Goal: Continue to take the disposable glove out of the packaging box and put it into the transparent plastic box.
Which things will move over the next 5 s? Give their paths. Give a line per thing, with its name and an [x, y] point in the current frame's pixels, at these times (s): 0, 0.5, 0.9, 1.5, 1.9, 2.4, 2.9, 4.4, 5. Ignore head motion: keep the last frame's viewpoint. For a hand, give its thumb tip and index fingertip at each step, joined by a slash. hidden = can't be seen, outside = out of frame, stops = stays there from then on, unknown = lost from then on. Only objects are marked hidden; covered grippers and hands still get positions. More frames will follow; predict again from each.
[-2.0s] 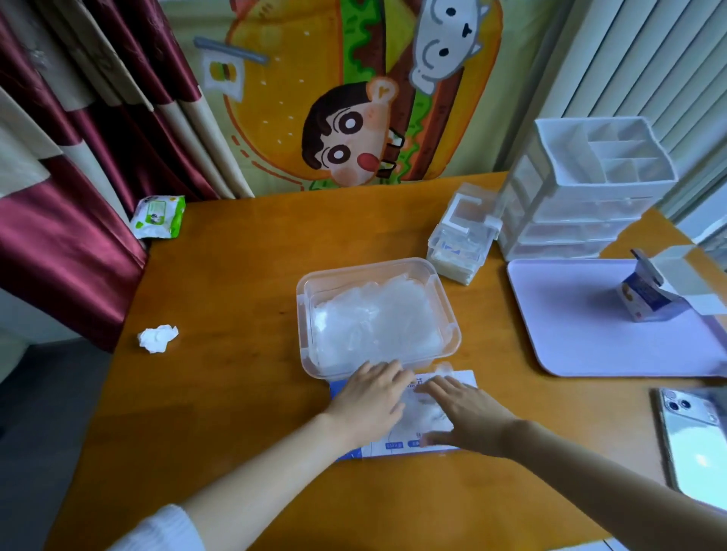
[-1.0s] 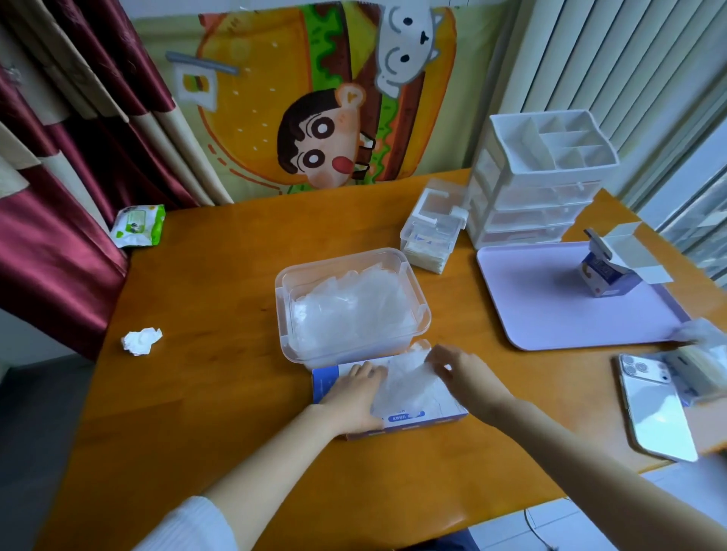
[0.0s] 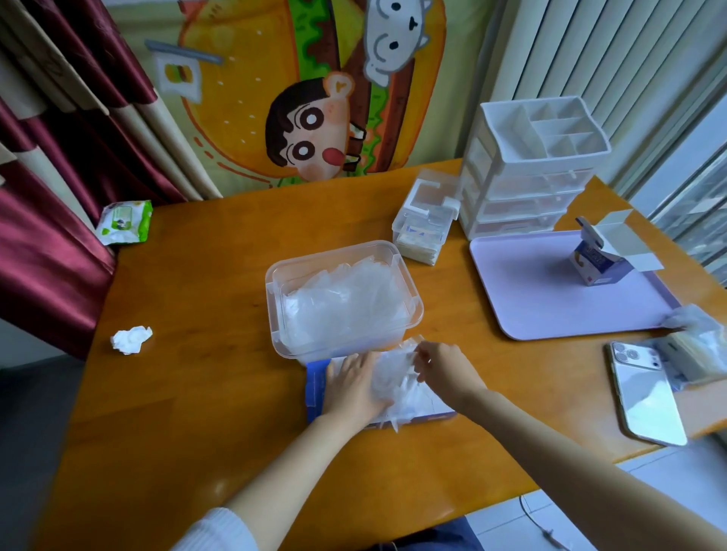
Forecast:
clear disposable glove: [395, 375] [420, 304] [392, 320] [367, 315] [349, 312] [330, 215] [326, 272] [339, 307] [343, 290]
left hand: [395, 389]/[379, 352] [391, 379]/[384, 351] [391, 317]/[377, 250] [356, 275]/[337, 291] [331, 264]/[327, 247] [290, 180]/[304, 174] [303, 302]/[310, 303] [307, 336]/[318, 304] [361, 339]/[374, 324]
right hand: [423, 353]/[418, 369] [446, 273]/[447, 291] [410, 308]/[405, 314] [384, 305]/[386, 277] [358, 278]/[355, 283] [362, 188]/[360, 185] [352, 289]/[345, 293] [368, 324]/[351, 294] [379, 343]/[378, 340]

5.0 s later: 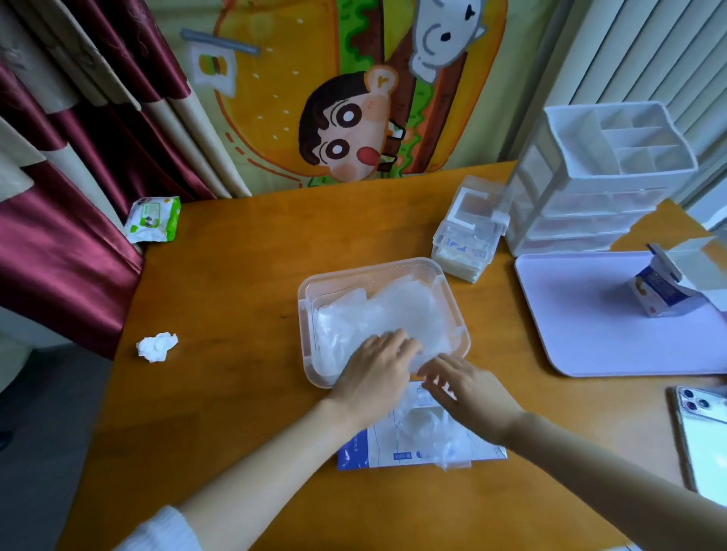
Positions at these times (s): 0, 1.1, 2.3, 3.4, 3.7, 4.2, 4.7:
clear disposable glove: [434, 432] [445, 360] [412, 319] [362, 310] [373, 321] [376, 330] [378, 325]
left hand: [401, 373]/[417, 358] [433, 428]/[415, 377] [364, 275]/[371, 282] [314, 294]/[333, 289] [353, 327]/[355, 297] [344, 356]/[353, 317] [348, 329]/[357, 298]
right hand: [423, 381]/[420, 376] [521, 319]/[513, 325] [452, 286]/[454, 300] [377, 343]/[369, 328] [369, 325]/[354, 300] [401, 350]/[383, 312] [392, 311]/[384, 301]

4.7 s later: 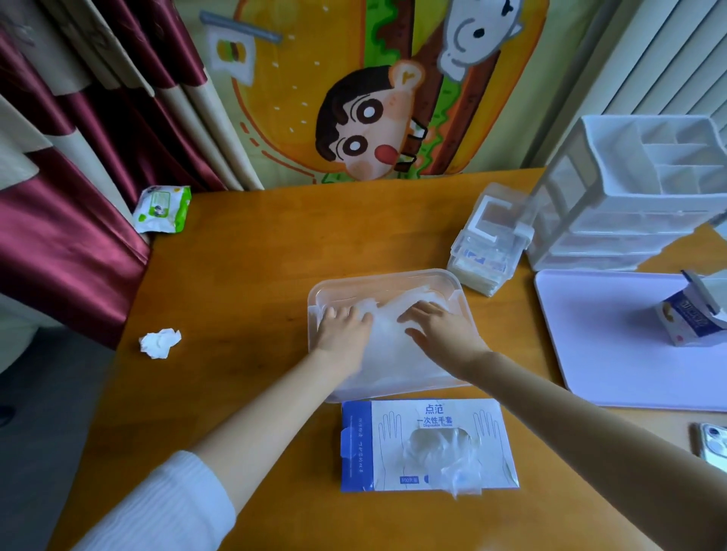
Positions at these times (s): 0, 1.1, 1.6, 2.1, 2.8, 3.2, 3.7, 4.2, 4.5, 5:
clear disposable glove: [446, 459] [443, 441] [444, 451] [451, 454] [447, 451] [457, 443] [449, 431] [453, 440] [455, 451] [466, 431]
left hand: [358, 340]/[368, 308] [413, 484]/[421, 412] [431, 474]/[425, 415] [452, 417]/[445, 423] [443, 423]/[430, 411] [426, 445]/[422, 399] [429, 407]/[430, 412] [437, 419]/[438, 420] [426, 432]/[431, 429] [430, 478]/[440, 442]
right hand: [406, 325]/[397, 314] [461, 417]/[462, 428] [471, 422]/[465, 424] [461, 412]/[468, 425] [458, 414]/[465, 427] [488, 392]/[487, 403] [489, 394]/[483, 404] [459, 410]/[461, 389] [464, 407]/[464, 420] [463, 416]/[478, 399]

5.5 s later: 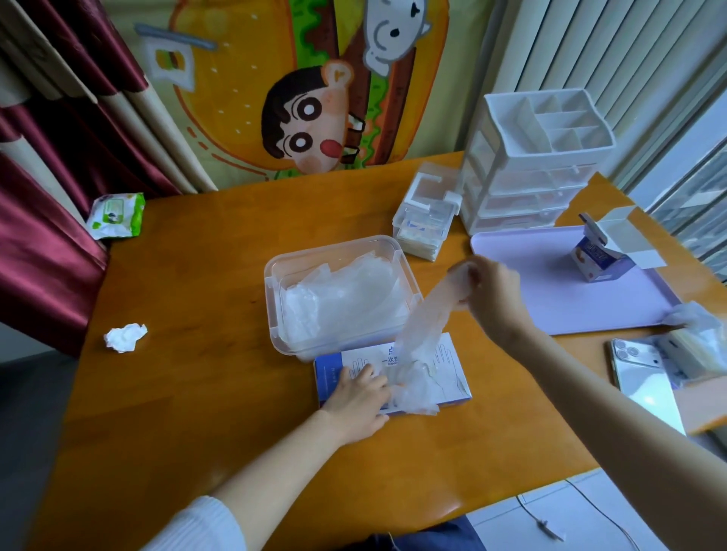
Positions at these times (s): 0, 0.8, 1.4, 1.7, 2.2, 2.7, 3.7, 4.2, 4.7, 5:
clear disposable glove: [429, 324] [416, 297] [360, 283] [355, 293] [312, 215] [328, 285] [343, 300] [346, 292] hidden hidden
clear disposable glove: hidden [407, 385] [407, 385] [407, 385] [407, 385] [407, 385] [407, 385] [407, 385] [403, 370] [415, 316]
left hand: [388, 405]/[386, 389] [432, 308]/[398, 249] [339, 278]/[339, 261] [324, 242]/[313, 239] [285, 218]/[284, 225] [289, 310]/[310, 307] [313, 316]/[320, 292] [376, 353]/[390, 344] [378, 412]/[380, 357] [378, 414]/[380, 358]
right hand: [475, 275]/[453, 278] [411, 262]/[395, 263] [385, 269]/[383, 280] [374, 249]/[371, 268] [356, 205]/[351, 207] [350, 305]/[348, 310] [360, 300]/[352, 285] [386, 383]/[386, 352] [429, 333]/[424, 339] [448, 264]/[442, 272]

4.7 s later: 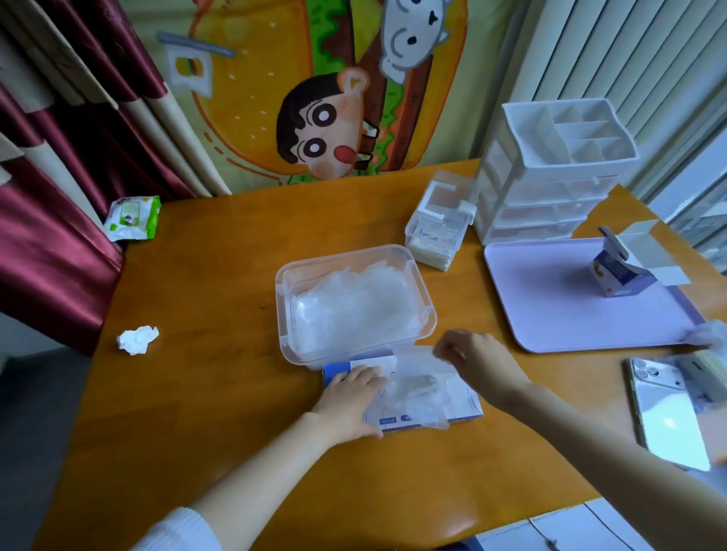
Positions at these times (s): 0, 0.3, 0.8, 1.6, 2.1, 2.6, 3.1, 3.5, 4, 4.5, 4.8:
clear disposable glove: [413, 384] [427, 330] [430, 311] [366, 253] [342, 264] [348, 289] [352, 316] [351, 317] [363, 294] hidden hidden
left hand: [386, 426]/[390, 369] [386, 428]/[390, 370] [408, 308]/[400, 257] [318, 234]/[329, 249] [294, 273]/[294, 276] [292, 279]/[317, 274] [316, 341]/[324, 300] [310, 343]/[324, 303] [357, 319]/[374, 302] [387, 410]/[394, 368] [385, 410]/[393, 367]
right hand: [440, 347]/[435, 353] [462, 278]/[456, 287] [409, 273]/[405, 282] [390, 244]/[397, 250] [399, 277]/[370, 281] [369, 304]/[350, 289] [369, 324]/[354, 290] [371, 325]/[357, 295] [385, 326]/[386, 331] [430, 370]/[423, 374] [429, 373]/[428, 370]

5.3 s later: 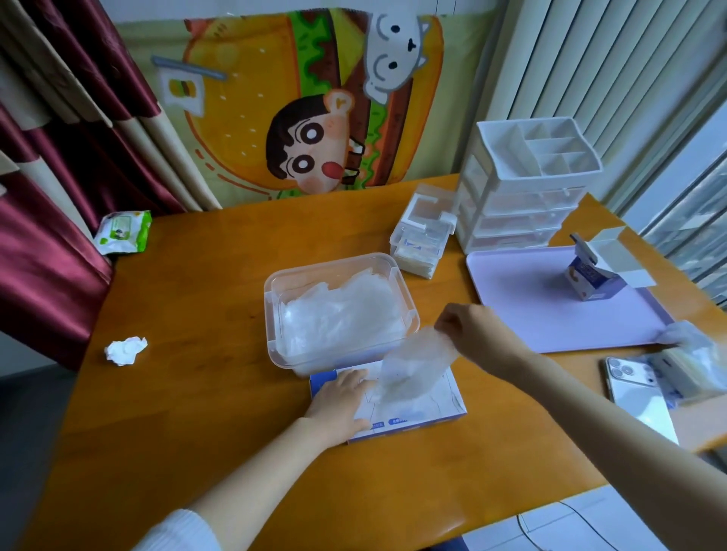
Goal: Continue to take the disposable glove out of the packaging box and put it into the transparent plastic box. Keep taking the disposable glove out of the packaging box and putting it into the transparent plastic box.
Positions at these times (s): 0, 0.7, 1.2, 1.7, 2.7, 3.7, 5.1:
clear disposable glove: [413, 366] [411, 332] [363, 309] [337, 295] [331, 287] [342, 322] [342, 313]
clear disposable glove: hidden hidden [399, 393] [399, 393] [399, 393] [399, 393] [401, 375]
left hand: [373, 415]/[377, 372] [387, 316]/[390, 310] [341, 283]/[344, 285] [307, 289]/[300, 307] [283, 314]/[286, 314] [303, 349]/[320, 318] [366, 437]/[375, 372]
right hand: [441, 317]/[438, 326] [390, 294]/[402, 300] [391, 282]/[388, 284] [351, 298]/[373, 299] [386, 298]/[343, 294] [363, 333]/[347, 299] [423, 344]/[413, 350]

